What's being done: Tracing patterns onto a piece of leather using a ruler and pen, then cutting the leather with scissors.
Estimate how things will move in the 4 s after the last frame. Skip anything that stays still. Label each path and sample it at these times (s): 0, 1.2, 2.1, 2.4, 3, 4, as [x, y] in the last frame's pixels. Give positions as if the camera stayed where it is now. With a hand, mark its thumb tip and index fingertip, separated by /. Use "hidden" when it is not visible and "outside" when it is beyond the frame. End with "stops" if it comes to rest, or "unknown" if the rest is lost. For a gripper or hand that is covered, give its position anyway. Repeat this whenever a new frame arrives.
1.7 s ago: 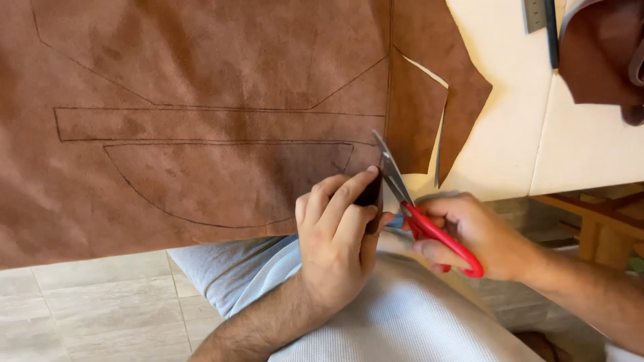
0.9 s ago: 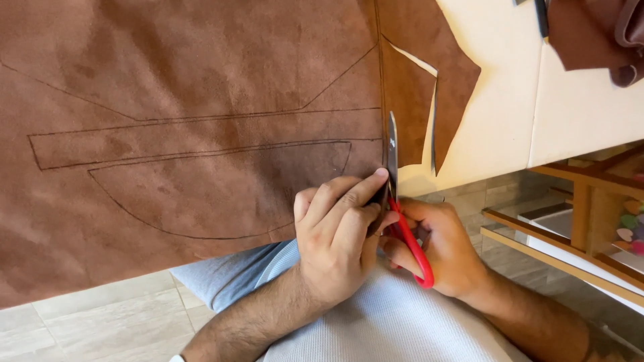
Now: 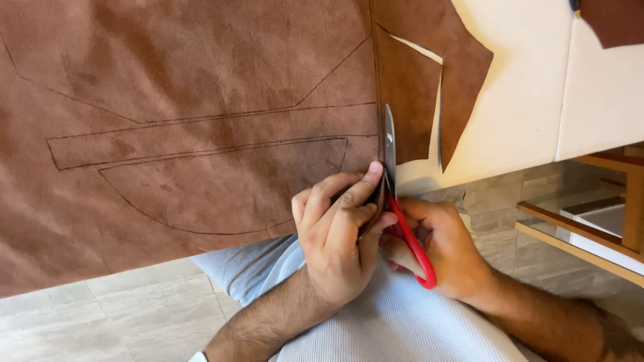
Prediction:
red-handled scissors: [392, 203] [437, 170] [425, 167] [429, 178] [390, 202] [386, 201]
large brown leather sheet with traced patterns: [221, 121] [205, 134] [206, 133] [207, 131] [207, 118] [228, 114]
left hand: [388, 211]/[370, 214] [389, 219]/[362, 233] [390, 215]/[365, 229] [392, 220]/[363, 227] [387, 222]/[365, 225] [391, 210]/[363, 219]
right hand: [383, 242]/[389, 245] [467, 203]/[488, 183] [456, 201]/[477, 184] [458, 214]/[463, 209] [387, 247]/[391, 245] [376, 234]/[382, 240]

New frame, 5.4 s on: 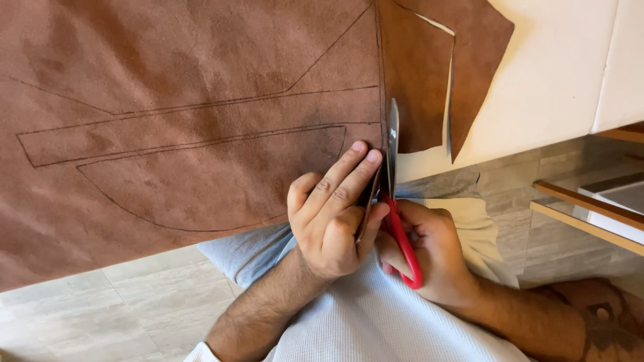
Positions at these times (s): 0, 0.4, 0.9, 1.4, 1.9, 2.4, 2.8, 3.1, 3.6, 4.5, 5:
red-handled scissors: [390, 201] [391, 187] [395, 185] [395, 185] [392, 191] [395, 189] [396, 169] [397, 173] [394, 176] [398, 162] [400, 143]
large brown leather sheet with traced patterns: [213, 111] [208, 108] [206, 109] [206, 109] [208, 107] [206, 108] [205, 108] [206, 109] [206, 108] [205, 104] [204, 99]
left hand: [380, 207]/[355, 226] [374, 216]/[350, 229] [376, 221]/[354, 226] [377, 220]/[355, 226] [375, 220]/[356, 224] [374, 220]/[367, 209] [371, 227]/[352, 228] [371, 228]/[352, 226] [371, 226]/[353, 226] [379, 229]/[357, 225] [379, 240]/[351, 238]
right hand: [381, 246]/[396, 253] [379, 230]/[383, 233] [382, 233]/[385, 231] [383, 225]/[384, 234] [385, 230]/[384, 241] [384, 229]/[376, 231] [386, 214]/[392, 226] [386, 210]/[385, 223] [383, 219]/[383, 224] [389, 198]/[395, 218] [381, 185]/[400, 210]

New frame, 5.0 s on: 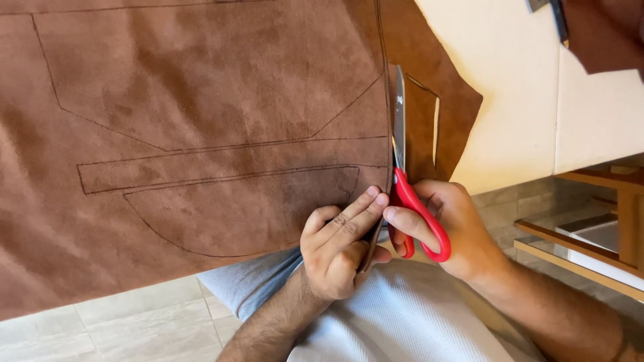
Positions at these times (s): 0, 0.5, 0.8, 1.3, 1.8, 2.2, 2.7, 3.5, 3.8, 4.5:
red-handled scissors: [399, 178] [399, 179] [400, 191] [417, 188] [399, 174] [402, 175] [398, 182] [397, 163] [396, 169] [395, 145]
large brown leather sheet with traced patterns: [233, 139] [232, 134] [230, 133] [228, 107] stops
left hand: [387, 255]/[361, 257] [390, 251]/[362, 254] [392, 246]/[371, 245] [389, 209]/[355, 178] [348, 44]/outside [347, 37]/outside [344, 39]/outside [342, 21]/outside stops
right hand: [385, 212]/[401, 234] [383, 208]/[393, 222] [384, 225]/[391, 233] [410, 224]/[423, 239] [383, 203]/[406, 218] [388, 204]/[405, 216] [383, 214]/[399, 222] [384, 191]/[400, 208] [383, 199]/[402, 215] [380, 174]/[392, 190]

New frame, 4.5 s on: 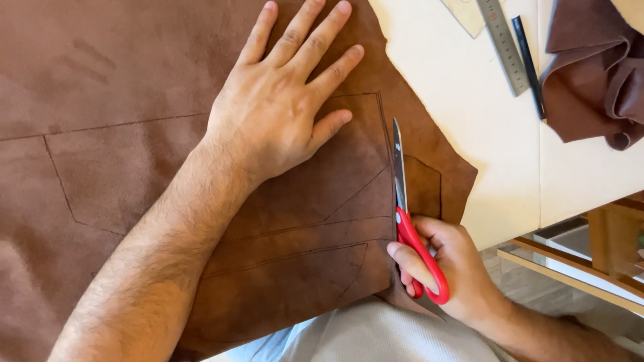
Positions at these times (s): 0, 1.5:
red-handled scissors: [401, 216] [398, 199]
left hand: [349, 115]/[359, 48] [352, 111]/[348, 30]

